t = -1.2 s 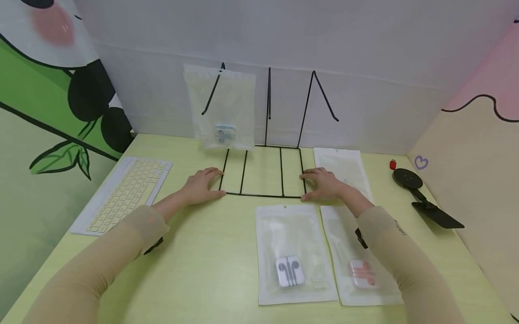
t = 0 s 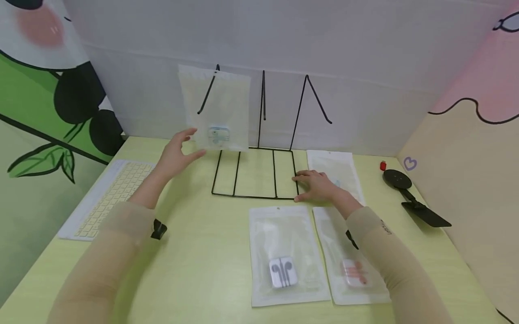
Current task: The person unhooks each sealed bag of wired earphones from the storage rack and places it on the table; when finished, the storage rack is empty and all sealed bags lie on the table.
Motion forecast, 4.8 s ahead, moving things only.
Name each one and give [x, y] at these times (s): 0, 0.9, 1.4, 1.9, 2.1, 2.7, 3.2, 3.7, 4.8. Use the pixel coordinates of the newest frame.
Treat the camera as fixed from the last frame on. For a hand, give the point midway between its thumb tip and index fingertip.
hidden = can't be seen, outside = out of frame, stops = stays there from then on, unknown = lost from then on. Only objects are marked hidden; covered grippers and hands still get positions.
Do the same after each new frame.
sealed bag of blue earphones: [215, 109] [215, 110] [213, 115] [212, 117] [211, 120] [206, 126] [205, 132] [202, 139] [193, 154]
left hand: [196, 140] [196, 117] [196, 119] [195, 122] [194, 124] [191, 127] [190, 132] [185, 138] [175, 153]

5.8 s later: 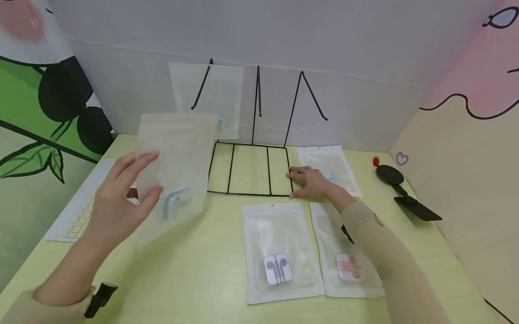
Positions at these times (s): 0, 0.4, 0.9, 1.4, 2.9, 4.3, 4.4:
sealed bag of blue earphones: [174, 175] [176, 195] [196, 226] [200, 235] [205, 256] stops
left hand: [154, 173] [157, 190] [178, 207] [181, 217] [185, 220] [184, 99] [185, 99]

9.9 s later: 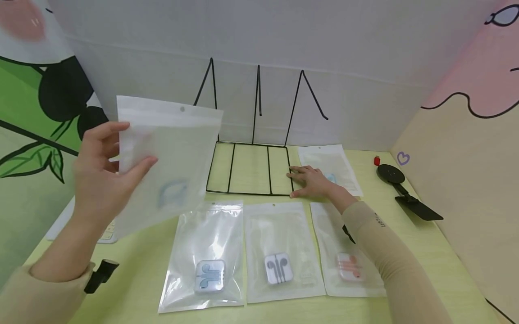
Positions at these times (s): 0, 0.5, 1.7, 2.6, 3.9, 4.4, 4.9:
sealed bag of light teal earphones: [165, 163] [140, 177] [113, 237] [120, 260] [125, 286] [115, 299] [110, 300]
left hand: [135, 143] [106, 153] [92, 198] [101, 224] [108, 253] [101, 270] [96, 267]

